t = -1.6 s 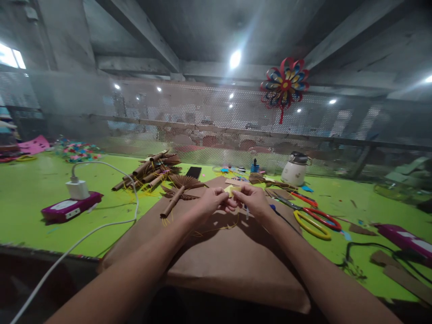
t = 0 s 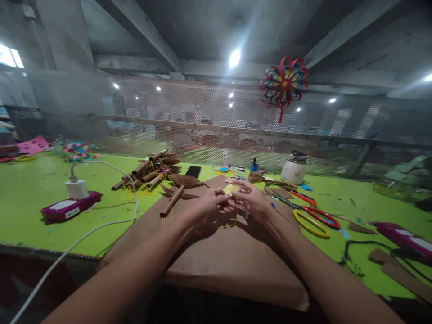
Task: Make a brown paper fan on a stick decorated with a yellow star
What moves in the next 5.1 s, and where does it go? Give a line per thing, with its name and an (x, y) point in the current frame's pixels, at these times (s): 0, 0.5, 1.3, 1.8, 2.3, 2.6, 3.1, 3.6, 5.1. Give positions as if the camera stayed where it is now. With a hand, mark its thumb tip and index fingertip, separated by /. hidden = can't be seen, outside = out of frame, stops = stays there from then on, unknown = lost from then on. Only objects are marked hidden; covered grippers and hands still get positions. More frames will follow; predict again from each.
left hand: (234, 197)/(233, 201) (234, 199)/(235, 202) (237, 198)/(236, 204) (232, 198)/(232, 199) (235, 198)/(235, 200) (232, 196)/(231, 199) (231, 198)/(232, 205) (236, 204)/(237, 210) (237, 205)/(237, 210)
right hand: (233, 193)/(233, 183) (232, 195)/(234, 186) (231, 196)/(235, 187) (235, 188)/(237, 185) (233, 193)/(235, 185) (236, 188)/(236, 182) (239, 200)/(235, 196) (238, 196)/(239, 198) (232, 196)/(237, 191)

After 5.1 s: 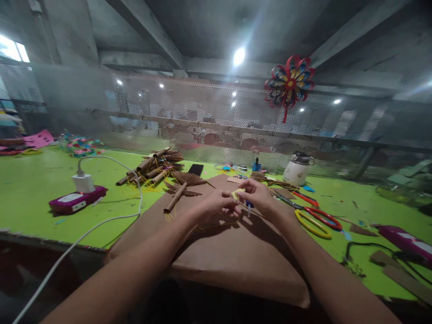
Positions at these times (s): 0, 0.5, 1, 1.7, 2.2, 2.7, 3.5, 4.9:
left hand: (240, 203)/(240, 208) (241, 198)/(241, 205) (241, 199)/(241, 205) (239, 197)/(239, 203) (234, 202)/(234, 208) (232, 191)/(232, 194) stops
right hand: (236, 194)/(241, 189) (241, 185)/(239, 191) (236, 192)/(240, 199) (234, 193)/(236, 197) (238, 191)/(240, 197) (236, 189)/(234, 194) (236, 191)/(234, 189) (236, 189)/(232, 192)

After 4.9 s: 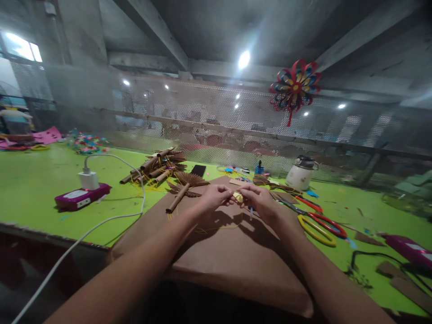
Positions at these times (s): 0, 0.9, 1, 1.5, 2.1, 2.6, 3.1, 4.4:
small yellow paper cutout: (238, 197) (240, 199) (240, 198) (239, 199) (243, 197) (241, 193) (236, 187) (220, 175)
thin brown stick: hidden hidden hidden hidden hidden hidden (249, 208) (234, 204)
left hand: (237, 193)/(235, 198) (238, 205)/(235, 208) (238, 205)/(234, 208) (240, 202)/(234, 206) (242, 201)/(239, 205) (241, 199)/(238, 202) (238, 194)/(233, 197) (224, 180)/(221, 181)
right hand: (240, 191)/(236, 194) (241, 191)/(243, 202) (243, 187)/(242, 201) (239, 197)/(241, 202) (245, 185)/(241, 196) (244, 190)/(245, 197) (254, 179)/(252, 186) (318, 227)/(301, 212)

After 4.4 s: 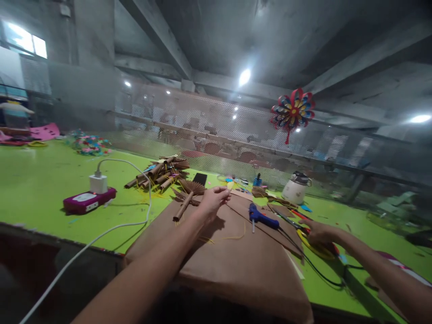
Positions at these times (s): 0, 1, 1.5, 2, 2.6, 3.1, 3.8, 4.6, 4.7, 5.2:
thin brown stick: (242, 215) (241, 213) (236, 208) (238, 209) (238, 210) (238, 210) (236, 210) (235, 211) stops
yellow string: (229, 238) (231, 237) (221, 237) stops
scissors with red and yellow handles: (312, 234) hidden hidden (250, 223) (251, 224) (252, 224) (252, 225) (251, 227) (251, 227) (254, 223)

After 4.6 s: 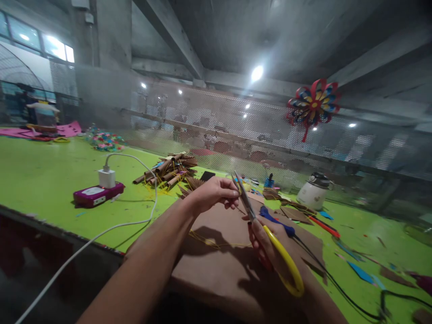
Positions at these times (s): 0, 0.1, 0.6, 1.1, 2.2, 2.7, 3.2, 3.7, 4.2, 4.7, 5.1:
small yellow paper cutout: (239, 188) (239, 188) hidden hidden (244, 198) (250, 199) stops
thin brown stick: (243, 214) (243, 214) (247, 216) (259, 223) (262, 222) hidden hidden hidden hidden hidden hidden
yellow string: (226, 245) (226, 245) (228, 245) (238, 242) (234, 238) (240, 241) stops
scissors with red and yellow handles: (262, 234) (262, 234) (266, 229) (301, 217) (337, 241) stops
left hand: (242, 196)/(237, 196) (242, 196)/(238, 196) (244, 196)/(238, 198) (245, 195)/(242, 194) (251, 201)/(250, 194) (254, 202)/(249, 197) (253, 204)/(248, 200) (253, 203)/(249, 200) (250, 202)/(248, 197) (248, 200)/(244, 199) (250, 203)/(247, 194)
right hand: (253, 225)/(250, 233) (254, 225)/(252, 238) (255, 218)/(253, 229) (283, 207)/(288, 200) (246, 194)/(244, 201) (252, 199)/(246, 200) (248, 201)/(243, 201) (252, 206)/(247, 201) (248, 200)/(247, 208) (246, 204)/(246, 205) (248, 204)/(248, 205)

